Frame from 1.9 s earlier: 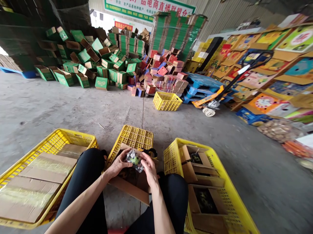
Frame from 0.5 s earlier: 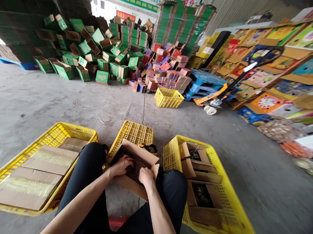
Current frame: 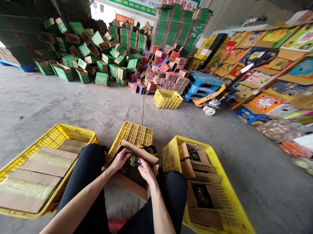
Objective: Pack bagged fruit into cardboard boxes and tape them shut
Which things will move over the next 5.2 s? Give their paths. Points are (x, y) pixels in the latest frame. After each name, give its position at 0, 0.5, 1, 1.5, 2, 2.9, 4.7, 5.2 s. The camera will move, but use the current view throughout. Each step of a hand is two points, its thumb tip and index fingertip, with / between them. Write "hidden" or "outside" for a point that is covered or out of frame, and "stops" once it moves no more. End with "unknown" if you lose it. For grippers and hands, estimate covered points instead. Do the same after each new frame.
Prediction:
left hand: (131, 153)/(130, 155) (130, 150)/(130, 153) (133, 158)/(135, 153) (130, 159)/(133, 147) (132, 158)/(134, 154) (133, 159)/(135, 156) (129, 151)/(127, 151) (131, 150)/(130, 151)
right hand: (139, 167)/(135, 158) (140, 156)/(139, 155) (148, 151)/(140, 155) (142, 158)/(140, 154) (140, 158)/(140, 150) (137, 158)/(138, 152) unknown

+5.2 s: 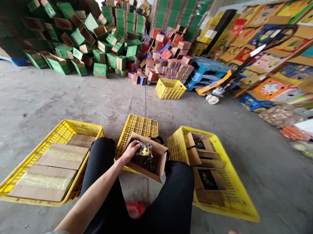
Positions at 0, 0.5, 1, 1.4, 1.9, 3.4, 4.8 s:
left hand: (142, 144)/(141, 145) (142, 142)/(141, 144) (143, 144)/(142, 143) (146, 148)/(145, 150) (146, 152)/(146, 145) (145, 161)/(147, 145) (143, 147)/(144, 147)

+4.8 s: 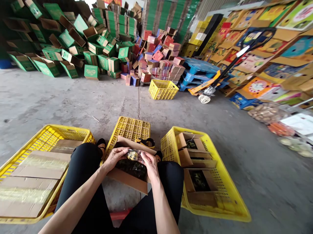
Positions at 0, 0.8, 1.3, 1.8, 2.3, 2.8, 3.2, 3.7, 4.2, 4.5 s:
bagged yellow spotted fruit: (134, 155) (133, 155) (135, 158) (136, 160) (136, 171) stops
bagged green fruit: hidden hidden hidden hidden (124, 159) (131, 154) (133, 157) (134, 157) (131, 153) (134, 153)
left hand: (128, 149)/(131, 149) (130, 151)/(130, 156) (124, 157)/(125, 158) (119, 167)/(121, 158) (123, 160)/(124, 157) (125, 147)/(126, 146) (130, 153)/(131, 153) (130, 153)/(131, 145) (127, 146)/(127, 151) (130, 151)/(129, 154)
right hand: (142, 152)/(139, 151) (140, 153)/(139, 149) (139, 154)/(138, 152) (138, 160)/(135, 157) (136, 161)/(133, 162) (137, 156)/(135, 153) (139, 153)/(139, 159) (141, 152)/(141, 156) (135, 157)/(135, 150) (140, 151)/(137, 156)

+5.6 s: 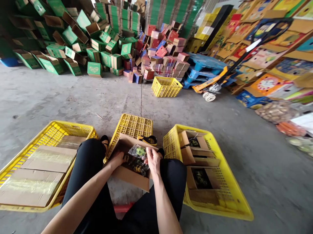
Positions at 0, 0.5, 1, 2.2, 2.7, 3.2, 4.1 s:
bagged green fruit: (139, 152) (140, 152) (135, 158) hidden hidden hidden hidden
bagged yellow spotted fruit: (125, 158) (126, 153) (129, 150) (134, 149) (137, 149) (137, 152) (137, 152)
left hand: (123, 161)/(125, 155) (127, 148)/(126, 150) (128, 144)/(130, 144) (130, 145)/(132, 147) (133, 151)/(135, 144) (133, 151)/(136, 149) (133, 153)/(135, 146)
right hand: (147, 146)/(145, 150) (148, 147)/(145, 151) (140, 151)/(138, 154) (140, 153)/(142, 145) (144, 149)/(142, 148) (145, 148)/(145, 157) (143, 149)/(140, 148)

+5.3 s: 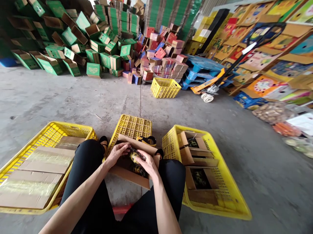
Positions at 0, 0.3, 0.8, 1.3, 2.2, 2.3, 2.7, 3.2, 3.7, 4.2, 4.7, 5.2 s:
open cardboard box: (133, 162) (133, 162) (130, 156) (128, 155) (129, 155) (128, 155) (127, 155) (126, 154) (126, 155) stops
bagged yellow spotted fruit: (134, 156) (131, 163) hidden hidden hidden hidden hidden hidden hidden hidden hidden hidden
left hand: (129, 145)/(130, 145) (128, 145)/(128, 143) (120, 136)/(123, 137) (117, 135)/(122, 135) (118, 136)/(122, 137) (118, 136)/(122, 136) (119, 135)/(123, 135) (119, 136)/(123, 136) (119, 135)/(124, 136) (123, 144)/(126, 140) unknown
right hand: (137, 157)/(137, 150) (136, 157)/(133, 155) (133, 156)/(131, 153) (124, 157)/(125, 153) (119, 159)/(116, 156) (124, 159)/(122, 157) (143, 155)/(139, 156) (136, 166)/(134, 162) (133, 157)/(133, 157) (127, 152)/(124, 150) (140, 156)/(137, 152) (141, 157)/(140, 158)

